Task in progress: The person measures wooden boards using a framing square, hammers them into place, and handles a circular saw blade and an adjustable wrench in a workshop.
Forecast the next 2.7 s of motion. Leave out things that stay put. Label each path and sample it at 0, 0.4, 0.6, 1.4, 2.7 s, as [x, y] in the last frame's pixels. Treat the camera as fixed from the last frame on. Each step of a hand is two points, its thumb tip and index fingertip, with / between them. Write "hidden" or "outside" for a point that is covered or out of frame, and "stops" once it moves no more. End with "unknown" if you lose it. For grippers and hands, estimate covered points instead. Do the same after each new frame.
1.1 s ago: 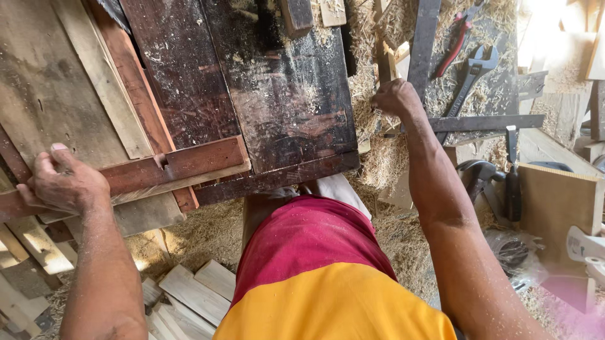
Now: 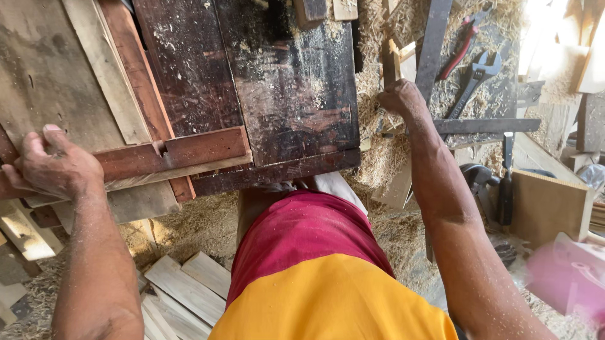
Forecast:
metal framing square: [427, 71] [427, 71] [427, 71] [427, 71] [601, 130]
left hand: [50, 131]/[58, 135] [56, 133]/[62, 139] [54, 133]/[57, 139] [40, 102]/[47, 109] [38, 96]/[47, 116]
right hand: [386, 97]/[389, 107] [386, 106]/[391, 118] [385, 110]/[387, 118] [422, 75]/[441, 83] outside/[577, 83]

